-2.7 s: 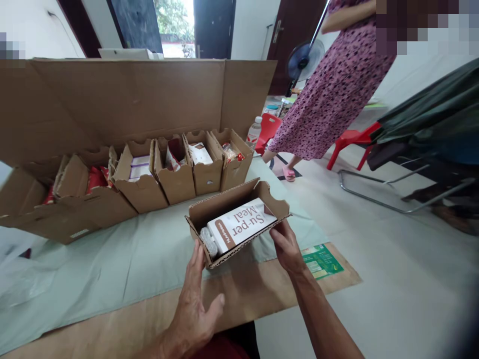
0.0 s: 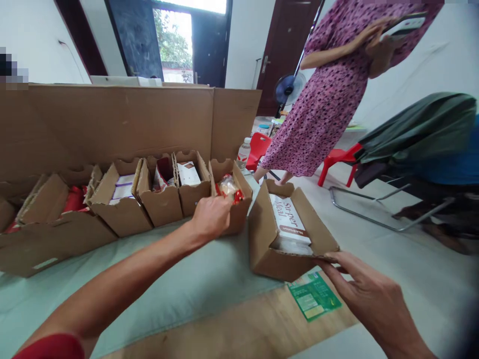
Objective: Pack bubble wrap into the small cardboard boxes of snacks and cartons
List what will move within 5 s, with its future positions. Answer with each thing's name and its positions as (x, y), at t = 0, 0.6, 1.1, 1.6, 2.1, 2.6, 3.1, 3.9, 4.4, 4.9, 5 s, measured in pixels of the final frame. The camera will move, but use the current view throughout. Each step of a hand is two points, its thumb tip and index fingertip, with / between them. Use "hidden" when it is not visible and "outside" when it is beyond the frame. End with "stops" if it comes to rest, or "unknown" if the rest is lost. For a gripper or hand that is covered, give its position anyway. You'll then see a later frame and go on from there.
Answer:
small cardboard box with Su-per Meal carton: (287, 231) (256, 195) (241, 174) (238, 174) stops
small cardboard box with rice cracker bag: (229, 194) (177, 263) (166, 265) (156, 268) (123, 250) (97, 242) (101, 234) stops
left hand: (222, 213)/(225, 212) (129, 324)/(144, 320) unknown
right hand: (320, 262)/(316, 259) (276, 198)/(272, 201) (258, 173)/(258, 169) (214, 248)/(209, 224) (174, 265)/(172, 240) (228, 215)/(226, 208) (251, 179)/(248, 180) (219, 170)/(210, 172) unknown

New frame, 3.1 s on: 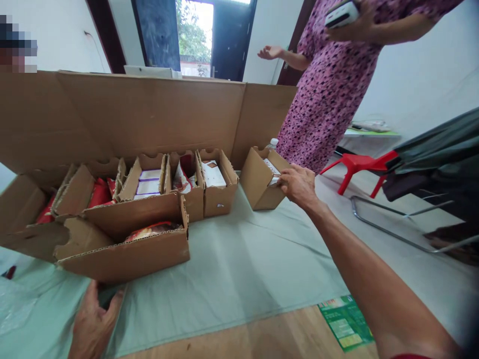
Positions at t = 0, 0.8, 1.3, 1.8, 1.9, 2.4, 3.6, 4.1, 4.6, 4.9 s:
bubble wrap sheet: hidden hidden hidden hidden hidden hidden outside outside outside (167, 357)
left hand: (121, 286)/(107, 272) (119, 286)/(105, 269) (127, 275)/(113, 268) (126, 275)/(113, 271) (123, 275)/(111, 269) (116, 271)/(109, 253) outside outside outside/(104, 343) outside/(121, 332)
right hand: (279, 185)/(275, 185) (248, 173)/(235, 174) unknown

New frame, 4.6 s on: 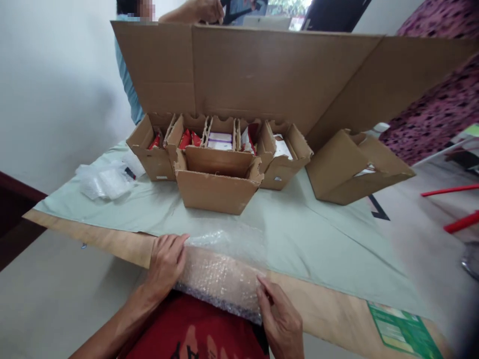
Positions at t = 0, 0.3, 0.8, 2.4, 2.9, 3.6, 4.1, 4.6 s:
bubble wrap sheet: (223, 269) (229, 264) (228, 261) (229, 253) (233, 251) (235, 242) (233, 239) (237, 259)
left hand: (182, 246)/(190, 237) (194, 249)/(202, 236) (194, 266)/(202, 249) (197, 241)/(193, 240) (197, 229)/(198, 217) (216, 243)/(225, 233) (217, 240)/(222, 233) (226, 270)/(235, 267)
right hand: (258, 288)/(252, 275) (276, 287)/(276, 270) (276, 287)/(276, 267) (257, 254)/(264, 249) (263, 260)/(268, 249) (255, 250)/(258, 239) (255, 245)/(258, 235) (260, 286)/(253, 275)

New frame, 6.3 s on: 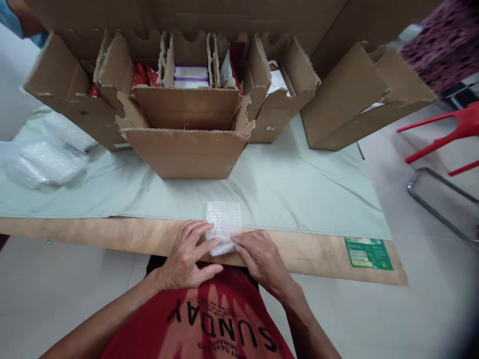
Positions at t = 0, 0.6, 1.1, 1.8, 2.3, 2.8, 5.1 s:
small cardboard box with rice cracker bag: (187, 135) (187, 135) (187, 135) (194, 134) (193, 134) (192, 126) (314, 177)
bubble wrap sheet: (224, 227) (222, 214) (219, 229) (150, 95) (161, 137) (152, 125) (152, 125)
left hand: (217, 255)/(220, 238) (201, 229)/(198, 209) (213, 235)/(218, 210) (145, 154)/(146, 144) (148, 159)/(150, 149) (150, 159)/(108, 124) (261, 237)/(241, 187)
right hand: (237, 241)/(227, 238) (234, 226)/(227, 219) (223, 245)/(221, 212) (172, 101)/(164, 105) (172, 134)/(167, 142) (277, 91)/(272, 86) (392, 177)/(364, 149)

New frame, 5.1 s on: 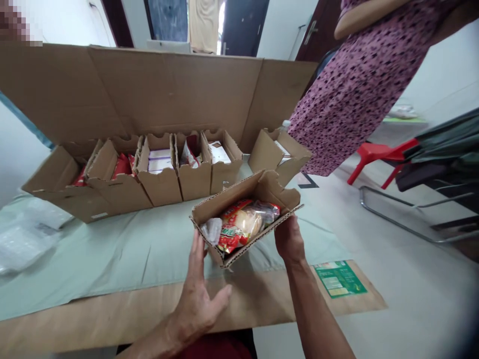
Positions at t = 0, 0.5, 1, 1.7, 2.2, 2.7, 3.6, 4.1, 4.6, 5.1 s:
small cardboard box with rice cracker bag: (244, 219) (259, 204) (263, 192) (258, 171) (254, 163) stops
small cardboard box with white carton: (222, 160) (222, 160) (222, 160) (222, 160) (222, 160) (222, 160) (284, 243) (189, 231) (174, 210) (168, 198)
left hand: (226, 282)/(200, 236) (257, 290)/(253, 239) (270, 273)/(270, 226) (283, 228)/(273, 194) (284, 208)/(273, 185) (171, 257)/(173, 242) (230, 259)/(222, 223) (158, 263)/(152, 242) (145, 243)/(142, 229) (111, 238)/(104, 225)

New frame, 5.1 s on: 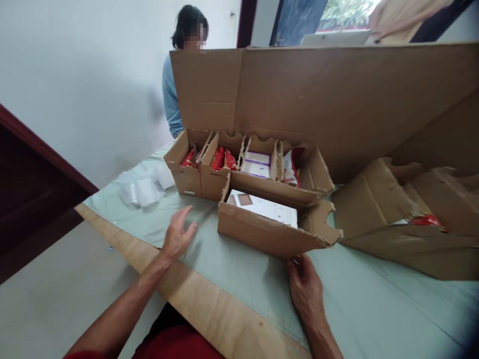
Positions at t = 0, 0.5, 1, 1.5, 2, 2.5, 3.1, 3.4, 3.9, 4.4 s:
bubble wrap strip: (148, 189) (151, 190) (151, 201) (237, 308) (249, 329) (254, 328) (245, 287) (245, 287) (242, 282) (250, 286)
left hand: (194, 221)/(192, 207) (162, 171)/(159, 164) (140, 192)/(135, 187) (237, 290)/(238, 272) (237, 298)/(233, 295) (223, 284)/(218, 284) (180, 267)/(191, 265) (194, 264)/(188, 260) (194, 259)/(193, 247) (195, 252)/(198, 237)
right hand: (289, 260)/(290, 249) (287, 258)/(288, 251) (290, 256)/(292, 249) (252, 324)/(239, 292) (280, 342)/(255, 298) outside/(285, 310) outside (327, 334)/(330, 331) (303, 308)/(309, 292) (328, 321)/(322, 314)

